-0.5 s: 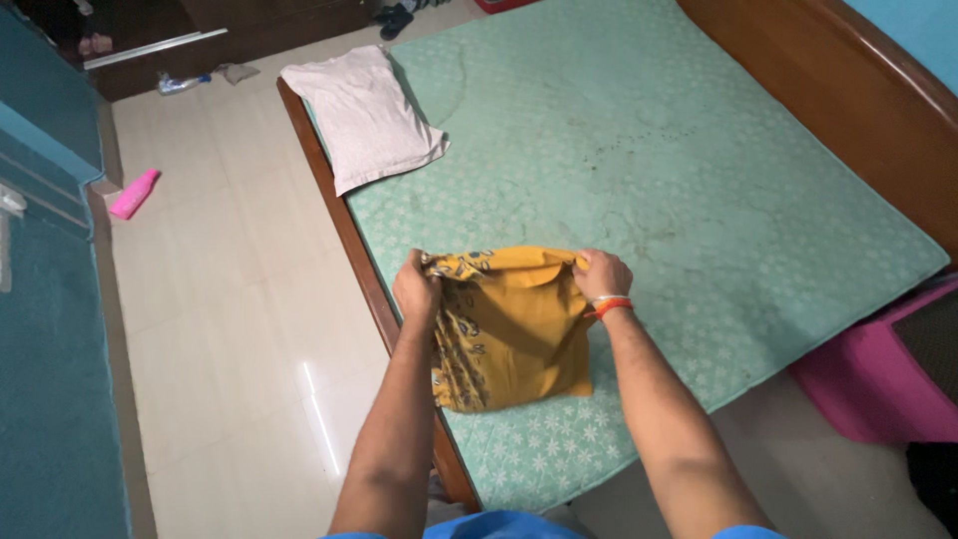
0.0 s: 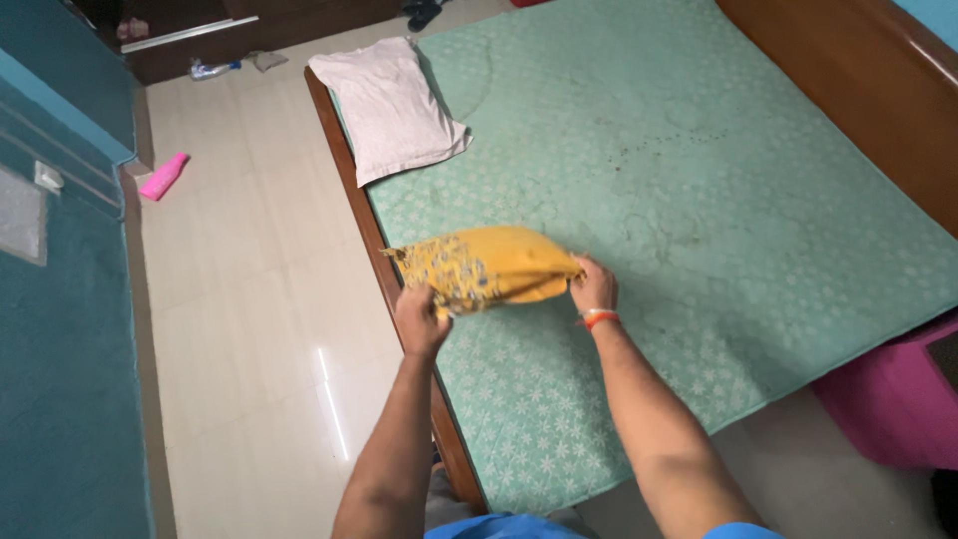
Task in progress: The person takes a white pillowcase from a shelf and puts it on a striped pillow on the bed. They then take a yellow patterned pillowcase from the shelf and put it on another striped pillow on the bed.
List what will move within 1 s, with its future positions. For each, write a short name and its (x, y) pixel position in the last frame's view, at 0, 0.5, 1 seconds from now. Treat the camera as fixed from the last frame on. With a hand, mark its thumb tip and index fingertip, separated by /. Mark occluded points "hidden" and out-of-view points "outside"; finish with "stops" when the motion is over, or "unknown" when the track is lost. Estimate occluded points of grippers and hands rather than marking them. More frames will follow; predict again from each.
pillow in yellow patterned pillowcase: (486, 269) (481, 339) (478, 338)
left hand: (443, 311)/(434, 304) (474, 388)/(463, 371) (425, 270)/(388, 235)
right hand: (574, 276)/(572, 255) (557, 372)/(563, 360) (546, 272)/(574, 233)

